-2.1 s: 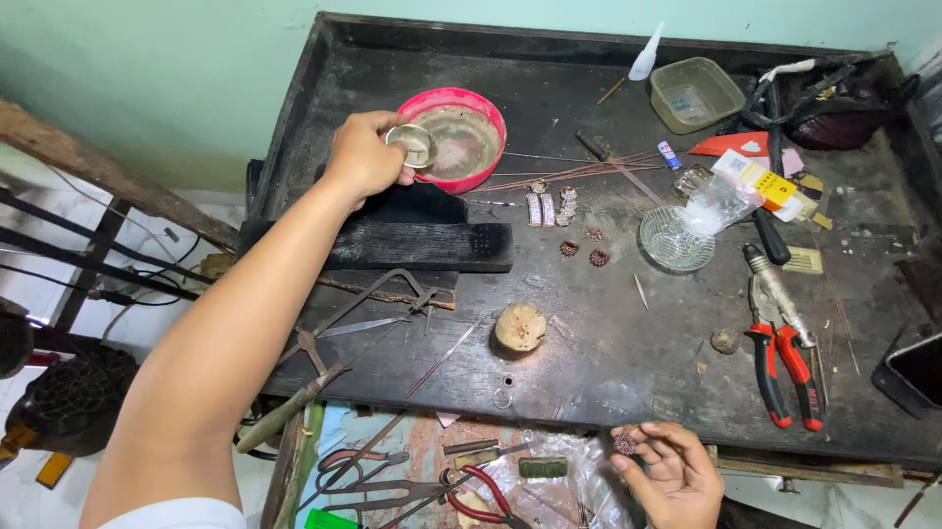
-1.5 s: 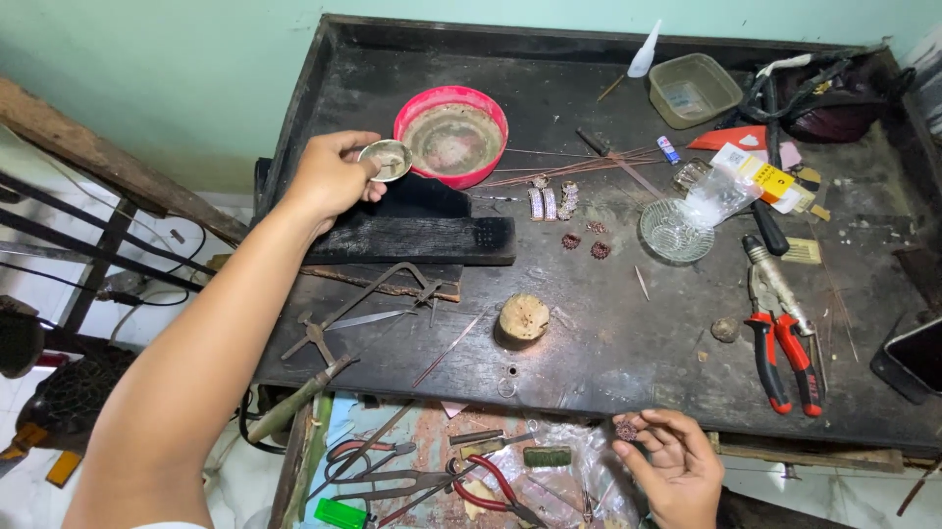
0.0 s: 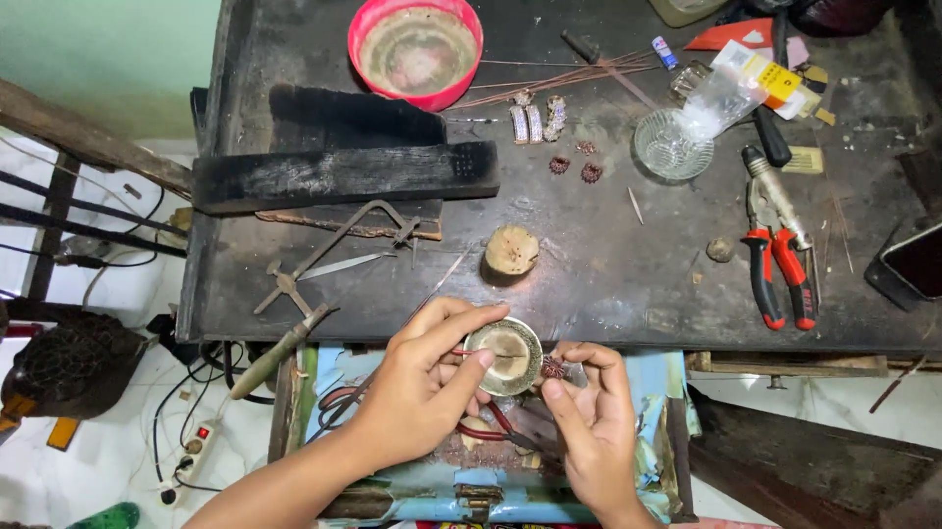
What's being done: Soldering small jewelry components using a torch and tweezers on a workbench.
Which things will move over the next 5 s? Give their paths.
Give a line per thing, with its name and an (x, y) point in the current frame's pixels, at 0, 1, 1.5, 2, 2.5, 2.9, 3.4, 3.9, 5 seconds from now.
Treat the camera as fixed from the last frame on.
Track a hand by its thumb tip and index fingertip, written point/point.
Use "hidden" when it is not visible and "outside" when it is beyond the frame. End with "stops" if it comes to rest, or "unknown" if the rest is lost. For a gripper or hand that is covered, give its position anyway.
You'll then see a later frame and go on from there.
small round metal cup: (503, 357) (458, 317) stops
beaded copper jewelry piece: (552, 369) (760, 418) (637, 343) (531, 304) (530, 307) (532, 305) (536, 310) (541, 331) (532, 359)
small red-handled cutting pliers: (503, 428) (503, 428) (503, 428) (503, 428) (498, 418) (457, 403) (477, 403) (506, 404) hidden
thin red applicator stick: (486, 354) (437, 314) (435, 312) (399, 285) (399, 305) stops
left hand: (488, 354)/(508, 313) (405, 323)/(403, 295) (408, 314)/(411, 315) (369, 294)/(378, 285) (461, 446)/(495, 426) (481, 434)/(489, 439) (507, 453)/(504, 429) (489, 420)/(522, 394) (508, 443)/(530, 418)
right hand: (554, 383)/(566, 359) (747, 416)/(793, 408) (630, 362)/(670, 320) (529, 320)/(561, 272) (528, 324)/(555, 282) (533, 322)/(564, 286) (536, 329)/(563, 288) (541, 349)/(566, 316) (532, 374)/(561, 343)

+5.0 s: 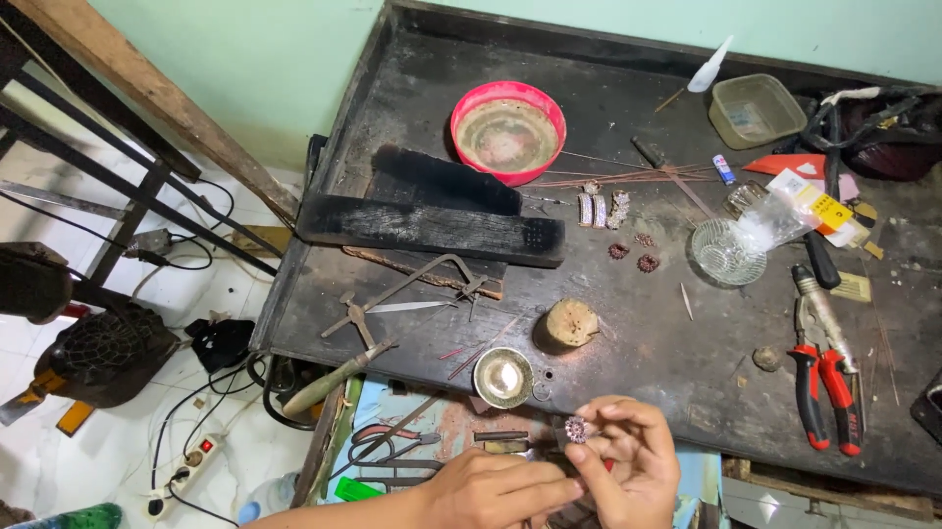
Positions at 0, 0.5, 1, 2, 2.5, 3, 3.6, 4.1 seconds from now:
beaded copper jewelry piece: (575, 429) (595, 400) (574, 392) (542, 387) (542, 390) (538, 386) (541, 380) (540, 376)
small red-handled cutting pliers: hidden (577, 490) (465, 390) (469, 371) stops
left hand: (550, 508)/(574, 486) (544, 514)/(567, 493) (467, 394)/(488, 387) (474, 375)/(494, 365) (483, 380)/(499, 367) stops
right hand: (573, 444)/(607, 418) (590, 414)/(623, 403) (568, 412)/(608, 380) (539, 410)/(571, 375) (537, 414)/(571, 381) (538, 407)/(568, 379) (544, 396)/(574, 367) (545, 392)/(574, 366)

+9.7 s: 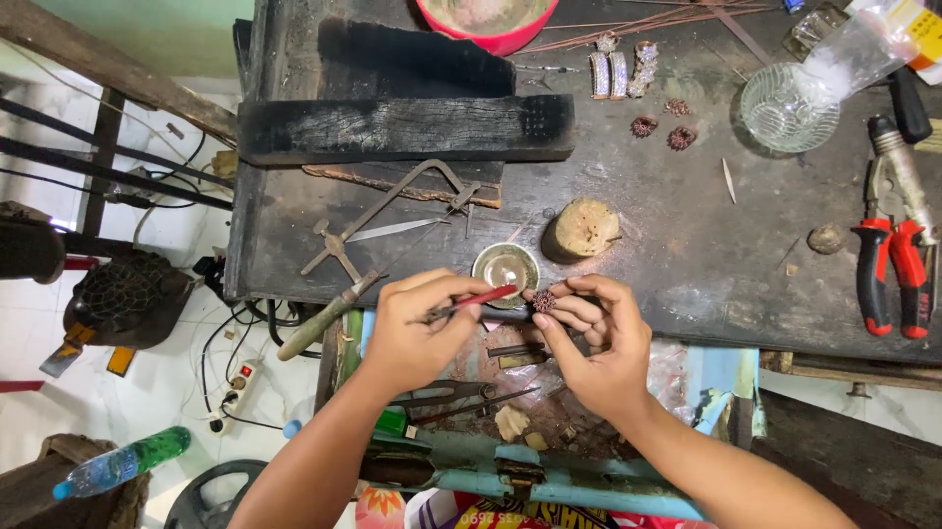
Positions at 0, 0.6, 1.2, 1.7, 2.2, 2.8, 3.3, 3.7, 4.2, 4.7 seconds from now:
small round metal cup: (505, 275) (505, 275) (505, 275) (505, 275) (510, 288) (499, 251) (512, 233) (515, 232) (512, 228) (515, 237)
beaded copper jewelry piece: (543, 300) (543, 302) (547, 302) (578, 291) (623, 277) (624, 276) (627, 273) stops
small red-handled cutting pliers: (464, 301) (459, 295) (452, 303) (527, 425) (544, 420) stops
left hand: (474, 303)/(492, 291) (466, 300)/(485, 287) (458, 304)/(478, 295) (514, 444)/(550, 443) (515, 331)/(487, 258) (519, 279)/(491, 223) (535, 257)/(490, 206) (539, 258)/(488, 210) (538, 254)/(485, 219) (543, 257)/(483, 226)
right hand: (546, 317)/(576, 283) (546, 318)/(578, 282) (548, 317)/(580, 283) (571, 313)/(611, 275) (620, 297)/(665, 263) (620, 297)/(669, 262) (622, 294)/(672, 259) (623, 294)/(671, 259) (628, 294)/(677, 259) (624, 288)/(683, 249)

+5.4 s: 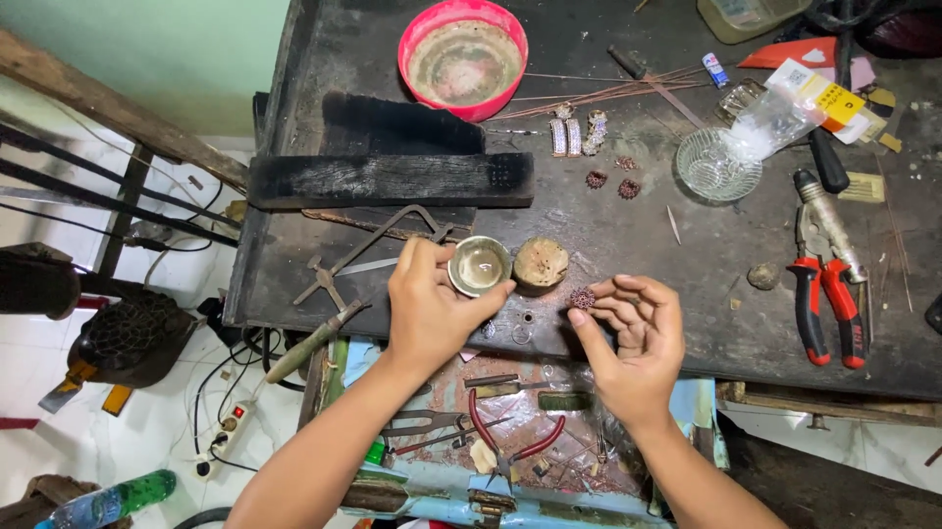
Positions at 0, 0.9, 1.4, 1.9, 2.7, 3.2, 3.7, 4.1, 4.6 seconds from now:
small round metal cup: (480, 266) (480, 271) (481, 274) (479, 281) (498, 318) (508, 321) stops
beaded copper jewelry piece: (581, 298) (581, 299) (581, 299) (575, 300) (567, 300) (559, 312) (546, 317) (546, 313) (560, 329)
thin red applicator stick: hidden hidden hidden hidden hidden hidden (428, 303) (465, 308) (477, 307)
left hand: (511, 286)/(457, 259) (509, 290)/(454, 267) (509, 295)/(458, 268) (503, 304)/(453, 270) (514, 349)/(480, 298) (434, 303)/(431, 298) (421, 313)/(416, 314) (453, 318)/(459, 318) (462, 316)/(471, 314)
right hand: (577, 313)/(627, 278) (578, 313)/(627, 278) (576, 314)/(625, 279) (572, 315)/(618, 278) (564, 315)/(607, 279) (557, 330)/(594, 294) (546, 331)/(577, 295) (547, 329)/(577, 293) (561, 344)/(589, 311)

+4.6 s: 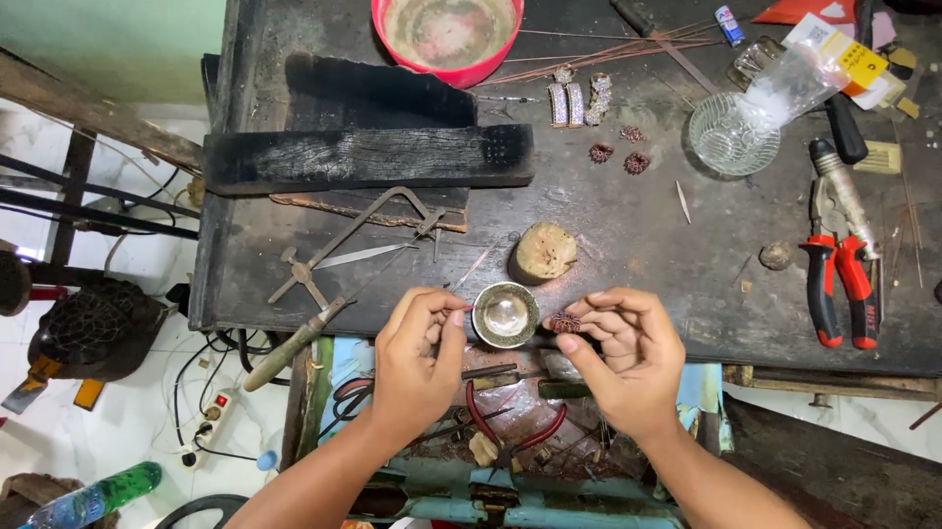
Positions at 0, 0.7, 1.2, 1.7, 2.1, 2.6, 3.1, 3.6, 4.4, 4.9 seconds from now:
beaded copper jewelry piece: (564, 323) (567, 337) (577, 353) (578, 360) (574, 357) (575, 357) (572, 359) (571, 354) (563, 298) (564, 303)
thin red applicator stick: (474, 307) (486, 309) (491, 312) (491, 311) (492, 312) (493, 312) (495, 313) (496, 314) (488, 308) (484, 306)
right hand: (566, 340)/(595, 304) (572, 354)/(591, 325) (585, 368)/(593, 346) (590, 376)/(593, 352) (580, 373)/(591, 349) (576, 373)/(593, 349) (566, 373)/(598, 343) (561, 370)/(596, 343) (568, 317)/(584, 294) (563, 321)/(583, 295)

